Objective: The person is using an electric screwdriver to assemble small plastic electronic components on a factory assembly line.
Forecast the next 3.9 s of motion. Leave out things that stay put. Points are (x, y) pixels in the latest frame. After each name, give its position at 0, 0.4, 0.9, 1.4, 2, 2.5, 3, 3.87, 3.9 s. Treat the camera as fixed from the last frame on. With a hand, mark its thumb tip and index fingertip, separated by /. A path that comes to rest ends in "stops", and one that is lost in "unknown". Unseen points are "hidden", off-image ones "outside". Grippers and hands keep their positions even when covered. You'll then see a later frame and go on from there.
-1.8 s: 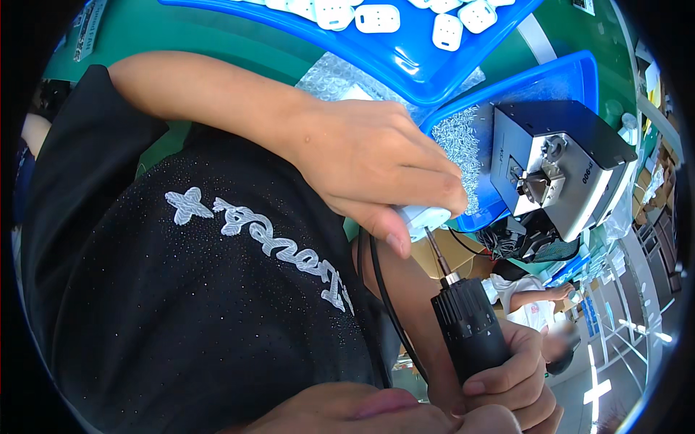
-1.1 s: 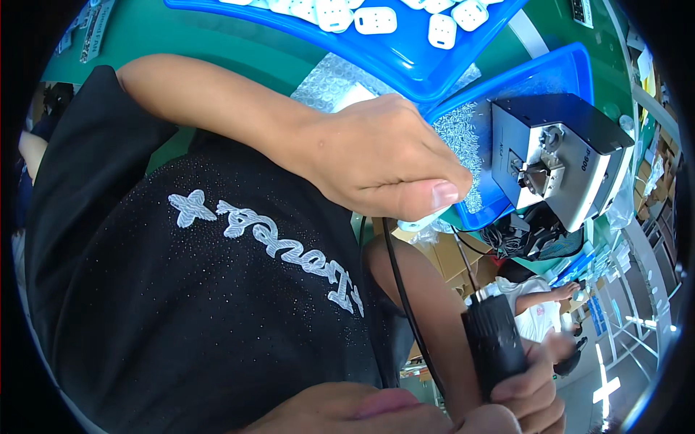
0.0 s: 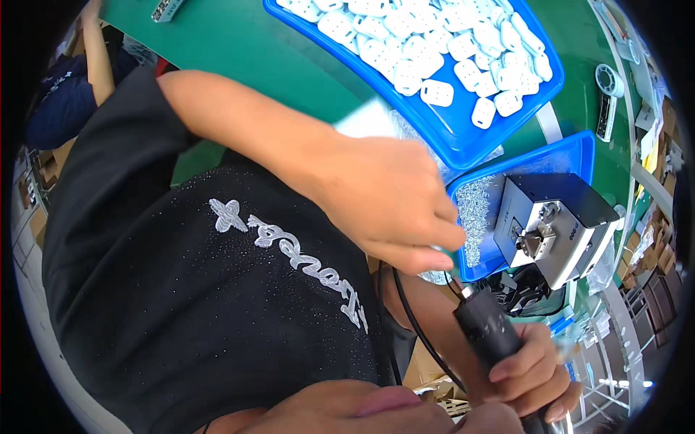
black electric screwdriver: (497, 345) (524, 71) (476, 61) (460, 52) (477, 282) (452, 351) (493, 302) (449, 333) (451, 332)
light blue handheld fan: (396, 174) (496, 154) (604, 140) stops
light blue handheld fan: hidden hidden outside outside (425, 174) (448, 254) (433, 236) (419, 226) (419, 226)
white plastic end cap: hidden hidden hidden hidden (473, 208) (459, 270) (442, 248) (422, 236) (422, 236)
left hand: (433, 254)/(439, 233) (568, 14)/outside unknown
right hand: (539, 432)/(559, 411) (490, 87)/(522, 100) (471, 87)/(499, 75) (450, 80)/(486, 76) (460, 229)/(513, 235) (418, 334)/(493, 317) (483, 288)/(512, 270) (410, 254)/(467, 283) (410, 254)/(468, 283)

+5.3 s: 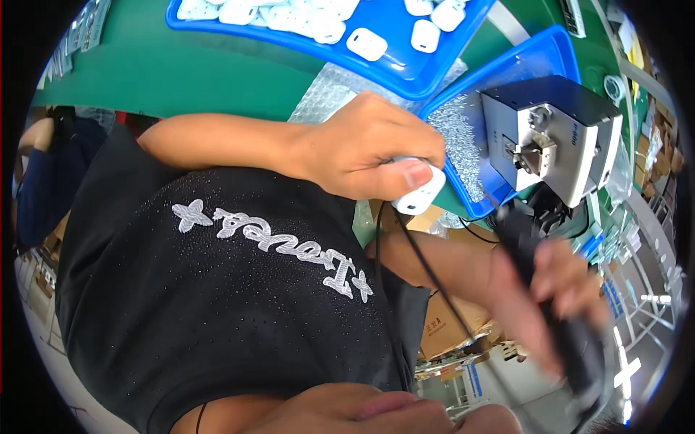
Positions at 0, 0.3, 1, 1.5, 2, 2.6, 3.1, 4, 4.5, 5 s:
black electric screwdriver: (548, 298) (504, 313) (503, 296) (496, 307) (500, 302) (577, 282) (518, 323) (518, 300) (505, 195) outside
light blue handheld fan: (407, 174) (389, 157) (377, 150) (382, 167) (380, 154) (400, 168) (389, 162) (327, 200) outside hidden
white plastic end cap: (420, 190) (429, 193) (432, 196) (430, 203) (430, 200) (430, 200) (428, 197) (397, 226) hidden hidden
left hand: (422, 171)/(421, 167) (427, 177)/(421, 169) (416, 227)/(456, 177) (413, 229)/(454, 193) (418, 225)/(457, 188) (409, 239)/(453, 185) (409, 232)/(448, 178) (382, 251)/(416, 194) unknown
right hand: (566, 372)/(596, 302) (546, 418)/(558, 413) (559, 415)/(586, 379) (546, 415)/(563, 388) (549, 400)/(554, 366) (572, 379)/(611, 289) (545, 400)/(592, 365) (557, 375)/(598, 325) (467, 133)/(536, 147) (330, 23)/outside

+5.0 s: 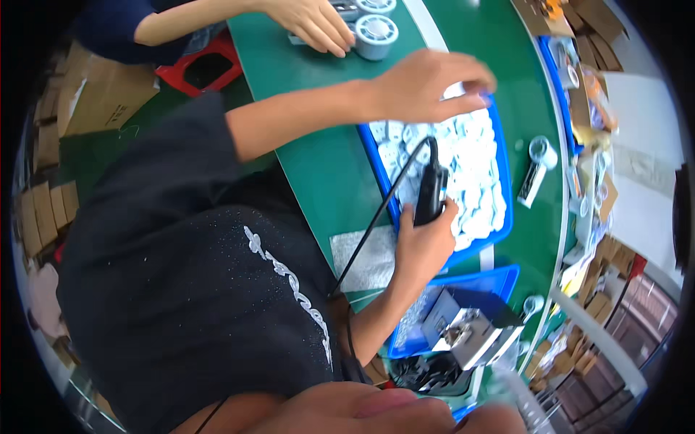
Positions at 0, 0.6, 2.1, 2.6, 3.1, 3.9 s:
black electric screwdriver: (431, 195) (468, 261) (430, 391) (424, 392) (467, 387) (437, 389)
light blue handheld fan: (356, 37) (338, 69) (402, 321) (398, 323) (397, 322) (392, 327)
white plastic end cap: hidden (433, 242) (406, 332) stops
left hand: (474, 101)/(478, 82) (335, 90)/(354, 56) (386, 346)/(414, 326) (384, 350)/(413, 327) stops
right hand: (412, 202)/(444, 195) (436, 247)/(474, 226) outside/(486, 431) outside/(480, 427) outside/(504, 390) outside/(491, 419)

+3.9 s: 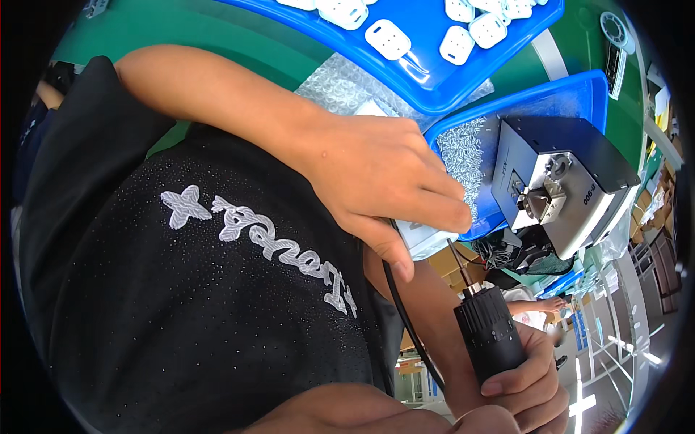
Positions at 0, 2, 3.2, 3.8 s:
black electric screwdriver: (495, 345) (397, 101) (515, 339) (486, 361)
light blue handheld fan: (415, 228) hidden hidden (639, 70)
light blue handheld fan: hidden (108, 11) (384, 184) (394, 194)
right hand: outside (328, 143)/(450, 76) (487, 393)/(555, 301) outside

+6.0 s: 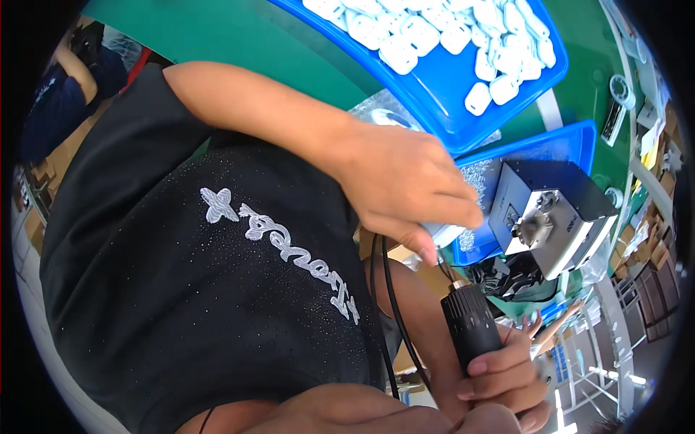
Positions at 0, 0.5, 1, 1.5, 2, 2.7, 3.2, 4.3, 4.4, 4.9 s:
black electric screwdriver: (478, 342) (530, 99) outside outside (499, 250) (505, 353) (485, 346) (475, 356) stops
light blue handheld fan: (437, 228) outside (611, 87) stops
light blue handheld fan: hidden hidden outside outside (462, 321) (477, 268) (466, 246) (469, 244) (466, 244) (448, 263)
white plastic end cap: hidden hidden hidden hidden (444, 245) (455, 246) (458, 252) (460, 252) (461, 255) (455, 259)
left hand: (414, 270)/(458, 226) outside unknown
right hand: outside/(532, 425) (483, 76)/(504, 83) outside (416, 4)/outside (457, 244)/(501, 213) outside/(556, 389) outside/(527, 433) outside/(528, 432) outside/(528, 427) outside

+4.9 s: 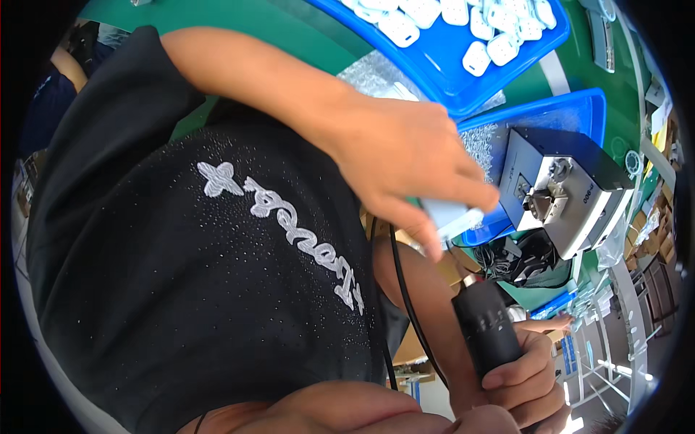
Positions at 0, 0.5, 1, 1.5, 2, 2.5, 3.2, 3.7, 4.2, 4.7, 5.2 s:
black electric screwdriver: (491, 339) outside outside (511, 54) (496, 180) (593, 285) (502, 348) (512, 336) (519, 326) (494, 352) (494, 340)
light blue handheld fan: (443, 210) (572, 68) hidden hidden hidden hidden hidden hidden hidden hidden hidden
light blue handheld fan: hidden hidden hidden hidden (402, 162) (419, 176) (445, 200) (448, 198) (450, 195) (432, 190) (441, 188)
white plastic end cap: hidden hidden hidden (419, 32) (431, 169) (439, 194) (458, 211) (457, 209) (455, 207) (454, 205) (463, 199)
right hand: outside (428, 22)/(471, 14) outside (411, 4)/outside (432, 168)/(485, 145) (612, 359)/(623, 277) outside/(555, 432) (575, 366)/(626, 299) (518, 419)/(579, 361) outside/(558, 409) outside/(529, 424)

